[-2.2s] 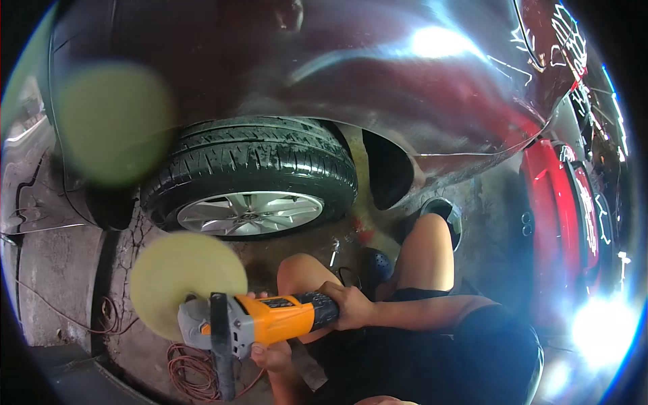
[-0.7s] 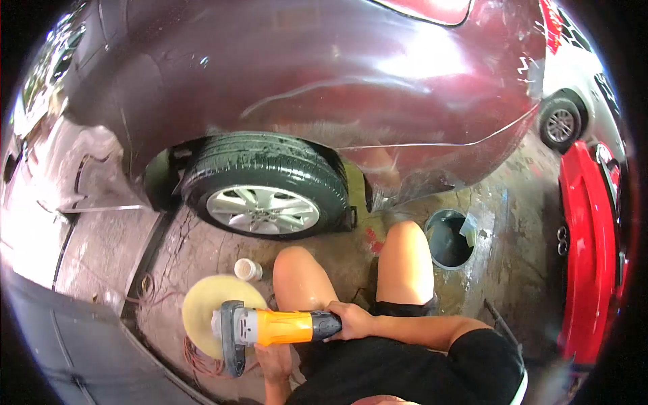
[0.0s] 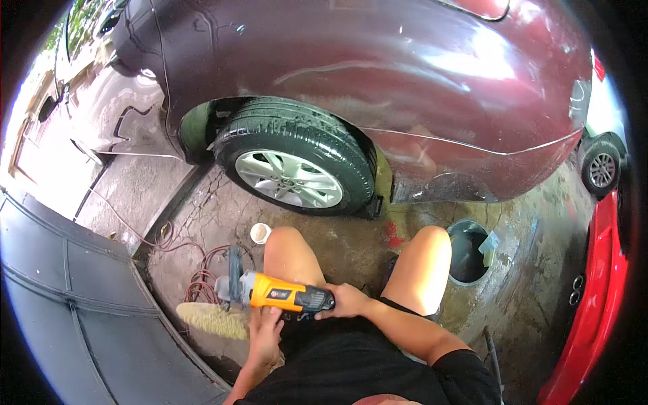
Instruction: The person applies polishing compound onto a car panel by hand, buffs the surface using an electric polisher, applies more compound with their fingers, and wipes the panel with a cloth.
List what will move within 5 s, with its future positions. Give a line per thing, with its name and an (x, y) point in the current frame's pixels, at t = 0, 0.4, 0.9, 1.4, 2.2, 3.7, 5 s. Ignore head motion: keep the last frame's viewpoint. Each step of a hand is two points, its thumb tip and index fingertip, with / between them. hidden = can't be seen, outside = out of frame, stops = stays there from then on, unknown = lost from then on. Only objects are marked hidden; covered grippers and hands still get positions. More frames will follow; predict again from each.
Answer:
orange electric polisher with wool pad: (255, 292) (259, 282) (265, 319) (271, 314) (291, 298) (278, 290) (278, 315)
small white tub of polishing compound: (261, 234) (261, 234) (261, 234) (261, 234) (261, 234) (267, 239) (343, 263)
left hand: (271, 307)/(266, 298) (186, 262)/(178, 256) (236, 283)/(220, 286) (252, 325)/(263, 303) (276, 229)/(289, 225) (271, 247)/(261, 224) (338, 287)/(355, 248)
right hand: (318, 318)/(320, 292) (315, 312)/(317, 291) (329, 330)/(332, 311) (331, 324)/(325, 296) (329, 303)/(328, 281) (313, 294)/(318, 282) (342, 297)/(341, 281)

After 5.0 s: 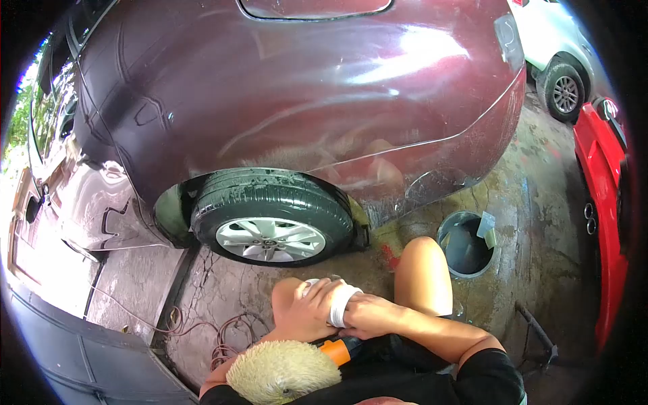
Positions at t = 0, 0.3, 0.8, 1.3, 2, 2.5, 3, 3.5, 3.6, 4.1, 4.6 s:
small white tub of polishing compound: (335, 303) (334, 309) (325, 316) (325, 319) (302, 305) (286, 307) (284, 304) (229, 271) (221, 272) (239, 310) (244, 309)
left hand: (339, 327)/(341, 285) (339, 334)/(347, 295) (333, 339)/(340, 301) (334, 342)/(344, 301) (326, 323)/(304, 279) (315, 325)/(293, 282) (317, 321)/(290, 279) (275, 286)/(235, 254) (262, 283)/(225, 255) (261, 317)/(239, 310) (283, 346)/(262, 327)
right hand: (345, 335)/(340, 321) (338, 343)/(337, 332) (331, 349)/(330, 337) (333, 349)/(321, 336) (243, 170)/(226, 137) (215, 110)/(210, 67) (277, 108)/(280, 66) (264, 209)/(253, 199) (256, 247)/(246, 235) (271, 355)/(256, 353) (308, 343)/(284, 336)

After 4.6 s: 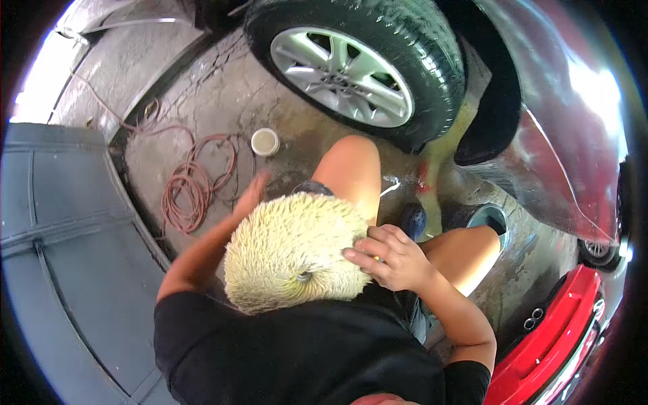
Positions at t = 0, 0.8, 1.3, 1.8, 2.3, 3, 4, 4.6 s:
orange electric polisher with wool pad: (309, 253) (286, 199) (541, 84) outside (529, 78) (544, 80) outside (549, 129)
left hand: (276, 206)/(264, 171) (356, 338)/(394, 243) (602, 246)/(594, 159) unknown
right hand: (365, 267)/(348, 251) (414, 317)/(368, 282) (470, 298)/(489, 244) (468, 261)/(469, 216) (482, 283)/(489, 238) (502, 293)/(500, 244) (519, 271)/(509, 216) (505, 295)/(507, 257)

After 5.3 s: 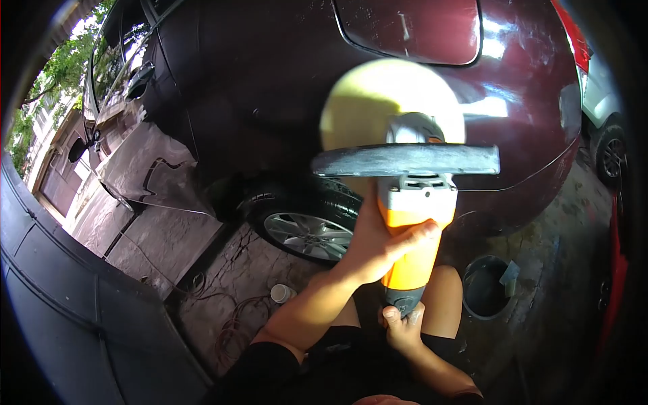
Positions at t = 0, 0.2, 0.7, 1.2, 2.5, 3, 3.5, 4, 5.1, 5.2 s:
orange electric polisher with wool pad: (416, 208) (363, 202) (275, 187) (264, 187) (417, 211) (340, 186) (418, 203) (358, 179) (247, 157) (272, 158)
left hand: (433, 227)/(406, 175) (379, 215)/(367, 179) (261, 195)/(296, 172) (245, 198)/(287, 174) (431, 223)/(415, 187) (325, 197)/(354, 176) (431, 214)/(424, 179) (357, 185)/(371, 160) (219, 166)/(275, 143) (250, 165)/(301, 145)
right hand: (385, 310)/(384, 308) (354, 303)/(359, 289) (302, 287)/(316, 271) (300, 293)/(336, 270) (410, 275)/(446, 218) (352, 262)/(389, 198) (404, 297)/(448, 235) (369, 269)/(408, 208) (282, 252)/(302, 183) (300, 254)/(327, 190)

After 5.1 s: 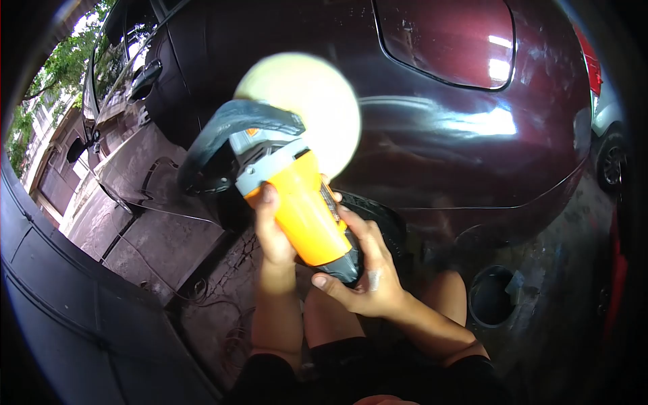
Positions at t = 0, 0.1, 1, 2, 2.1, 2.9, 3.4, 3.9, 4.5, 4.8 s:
orange electric polisher with wool pad: (281, 176) (310, 178) (259, 186) (364, 191) (361, 190) (316, 192) (282, 192) (264, 192) (340, 199) (395, 199)
left hand: (250, 185)/(310, 160) (289, 187)/(338, 164) (237, 194)/(287, 170) (364, 206)/(379, 183) (361, 203)/(378, 180) (295, 201)/(340, 176) (256, 201)/(309, 176) (235, 202)/(292, 180) (305, 207)/(369, 185) (364, 205)/(417, 190)
right hand: (319, 278)/(344, 208) (338, 280)/(369, 215) (297, 279)/(315, 216) (372, 303)/(418, 237) (372, 300)/(416, 234) (340, 293)/(375, 229) (315, 289)/(343, 223) (302, 285)/(319, 220) (371, 307)/(403, 239) (410, 312)/(451, 243)

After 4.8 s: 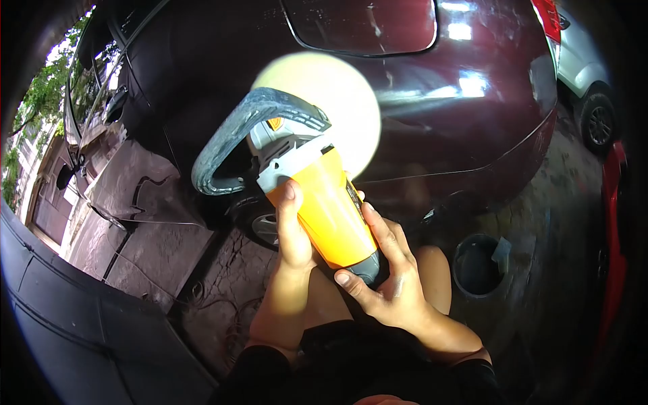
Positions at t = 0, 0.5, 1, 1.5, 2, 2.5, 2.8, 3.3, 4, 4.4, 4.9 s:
orange electric polisher with wool pad: (302, 172) (351, 170) (408, 185) (331, 199) (254, 204) (209, 203) (236, 207) (355, 208) (381, 206) (273, 200) (229, 203)
left hand: (272, 181)/(334, 161) (342, 183)/(374, 164) (412, 203)/(414, 179) (330, 208)/(319, 168) (238, 210)/(251, 181) (181, 218)/(222, 191) (201, 219)/(249, 189) (348, 221)/(344, 191) (380, 214)/(363, 180) (244, 209)/(286, 181) (199, 215)/(248, 188)
right hand: (337, 277)/(366, 206) (376, 277)/(412, 210) (411, 277)/(449, 224) (325, 274)/(364, 222) (264, 268)/(295, 219) (235, 272)/(248, 218) (289, 292)/(306, 244) (376, 297)/(402, 255) (391, 292)/(409, 255) (317, 285)/(342, 240) (285, 288)/(307, 238)

